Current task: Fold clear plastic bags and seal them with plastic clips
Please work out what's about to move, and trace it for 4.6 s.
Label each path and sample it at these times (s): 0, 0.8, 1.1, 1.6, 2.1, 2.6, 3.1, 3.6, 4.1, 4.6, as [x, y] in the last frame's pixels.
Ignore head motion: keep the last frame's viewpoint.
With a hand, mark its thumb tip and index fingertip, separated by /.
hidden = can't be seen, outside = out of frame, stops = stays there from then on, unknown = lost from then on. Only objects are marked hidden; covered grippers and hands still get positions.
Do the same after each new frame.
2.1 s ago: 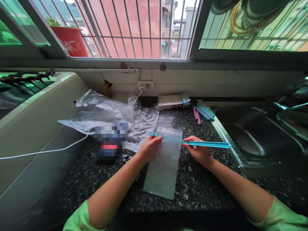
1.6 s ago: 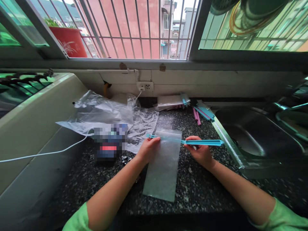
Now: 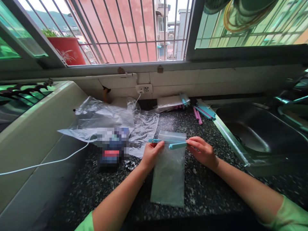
narrow folded clear plastic bag: [169, 169] [171, 171] [170, 177] [168, 165] [166, 168] [167, 169] [168, 166] [166, 169] [167, 170] [167, 177]
blue sealing clip: [173, 144] [169, 142] [178, 150] [178, 145] [174, 144] [174, 139] [177, 136] [169, 138] [168, 140] [171, 144]
left hand: [165, 142]/[162, 149] [167, 145]/[164, 150] [168, 144]/[165, 146] [159, 136]/[157, 139] [162, 136]/[157, 143] [165, 140]/[162, 146] [165, 140]/[160, 146] [164, 141]/[160, 147] [165, 142]/[162, 145] [165, 141]/[162, 146]
right hand: [189, 146]/[185, 143] [187, 147]/[181, 142] [187, 147]/[180, 145] [187, 146]/[185, 141] [188, 147]/[185, 145] [186, 145]/[184, 143] [186, 144]/[185, 141] [188, 145]/[183, 141] [186, 146]/[180, 143] [184, 149]/[185, 134]

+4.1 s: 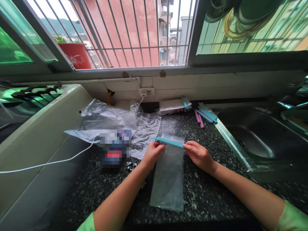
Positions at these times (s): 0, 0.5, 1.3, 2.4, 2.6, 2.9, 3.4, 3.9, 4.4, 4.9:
narrow folded clear plastic bag: [168, 173] [168, 180] [172, 185] [175, 188] [177, 178] [178, 174] [176, 175] [173, 162] [175, 146] [176, 116]
blue sealing clip: [169, 142] [173, 147] [179, 151] [179, 152] [176, 148] [175, 145] [174, 146] [177, 138] [182, 127] [189, 107]
left hand: [166, 145]/[164, 148] [167, 143]/[164, 148] [172, 147]/[168, 153] [177, 151]/[174, 152] [170, 147]/[169, 147] [169, 145]/[167, 145] [169, 144]/[167, 144] [174, 150]/[171, 151] [171, 150]/[169, 152] [168, 124]/[167, 125]
right hand: [187, 149]/[181, 146] [186, 152]/[187, 138] [184, 155]/[184, 156] [184, 157]/[187, 158] [185, 154]/[182, 150] [181, 156]/[184, 158] [186, 149]/[186, 147] [189, 145]/[189, 144] [191, 136]/[191, 135] [191, 117]/[192, 118]

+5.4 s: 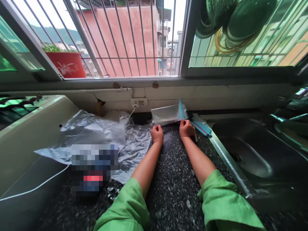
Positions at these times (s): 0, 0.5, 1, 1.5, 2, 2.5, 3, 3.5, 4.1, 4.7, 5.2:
large clear plastic bag: [94, 129] [94, 129] [94, 129] [102, 134] [104, 132] [98, 125] [104, 123] [168, 150] [169, 198] [167, 187] [165, 186]
left hand: [159, 125]/[161, 128] [159, 122]/[160, 121] [164, 135]/[166, 134] [115, 137]/[118, 135] [87, 130]/[86, 128] [71, 108]/[76, 109] [81, 107]/[89, 108] [130, 151]/[131, 150] [140, 199]/[135, 195] [145, 172]/[144, 164] [140, 165]/[139, 156]
right hand: [182, 119]/[183, 121] [179, 116]/[182, 121] [171, 126]/[173, 130] [132, 134]/[134, 131] [123, 134]/[127, 135] [122, 133]/[123, 133] [131, 124]/[132, 130] [202, 144]/[200, 141] [191, 165]/[190, 162] [192, 168]/[192, 166] [193, 164]/[190, 157]

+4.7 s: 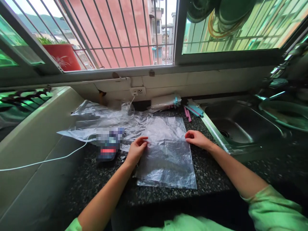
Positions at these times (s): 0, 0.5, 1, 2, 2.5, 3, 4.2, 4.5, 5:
large clear plastic bag: [166, 152] [165, 150] [165, 133] [165, 156] [173, 162] [180, 172] [171, 155] [171, 155] [172, 151]
left hand: [149, 143]/[148, 139] [144, 137]/[143, 133] [135, 133]/[132, 126] [171, 177]/[174, 167] [167, 181]/[173, 175] [163, 177]/[169, 173] [155, 167]/[154, 174] [155, 166]/[155, 167] [160, 166]/[162, 164]
right hand: [186, 139]/[186, 138] [186, 134]/[184, 130] [198, 120]/[197, 120] [197, 175]/[192, 177] [199, 162]/[196, 164] [203, 164]/[194, 161] [191, 155]/[193, 155] [189, 163]/[188, 162] [190, 159]/[190, 160]

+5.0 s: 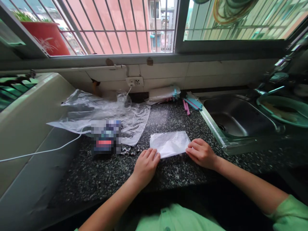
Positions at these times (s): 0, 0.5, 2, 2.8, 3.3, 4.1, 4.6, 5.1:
large clear plastic bag: [170, 144] [166, 129] [162, 144] [160, 150] [161, 154] [160, 155] [160, 154] [159, 152]
bunch of pink and blue clips: [192, 103] [192, 103] [192, 103] [192, 103] [192, 103] [188, 108] [190, 117] [190, 117]
left hand: [157, 157]/[160, 155] [153, 131]/[149, 124] [159, 136]/[158, 139] [158, 136]/[158, 137] [157, 133]/[158, 136] [158, 133]/[158, 138] [158, 133]/[158, 137] [154, 132]/[155, 134]
right hand: [187, 151]/[187, 152] [177, 128]/[179, 133] [174, 131]/[173, 131] [171, 132]/[170, 136] [178, 119]/[177, 120] [185, 110]/[188, 107] [200, 115]/[200, 116] [198, 113]/[199, 113]

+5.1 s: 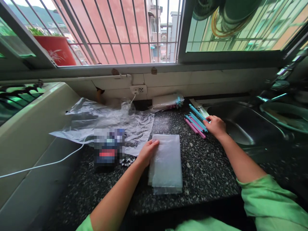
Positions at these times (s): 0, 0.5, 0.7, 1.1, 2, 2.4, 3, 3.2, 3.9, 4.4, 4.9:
large clear plastic bag: [166, 163] [166, 169] [167, 172] [167, 173] [162, 166] [163, 166] [167, 170] [167, 171] [168, 169] [166, 167] [165, 164]
blue sealing clip: [198, 114] [166, 139] [165, 140] [165, 141] [167, 139] [168, 141] [168, 143] [168, 143] [167, 143] [171, 139] [189, 135]
left hand: [161, 141]/[161, 143] [163, 144]/[162, 146] [162, 145]/[162, 146] [165, 148]/[163, 148] [159, 145]/[159, 143] [155, 136]/[155, 144] [155, 136]/[157, 147] [156, 137]/[155, 147] [157, 137]/[155, 146] [153, 135]/[152, 144] [148, 133]/[149, 143]
right hand: [204, 121]/[204, 121] [181, 142]/[179, 140] [179, 144]/[178, 142] [180, 145]/[178, 143] [182, 143]/[180, 141] [180, 147]/[180, 140] [179, 147]/[179, 147] [179, 146]/[178, 146] [179, 145]/[176, 143] [182, 141]/[180, 141] [187, 138]/[185, 135]

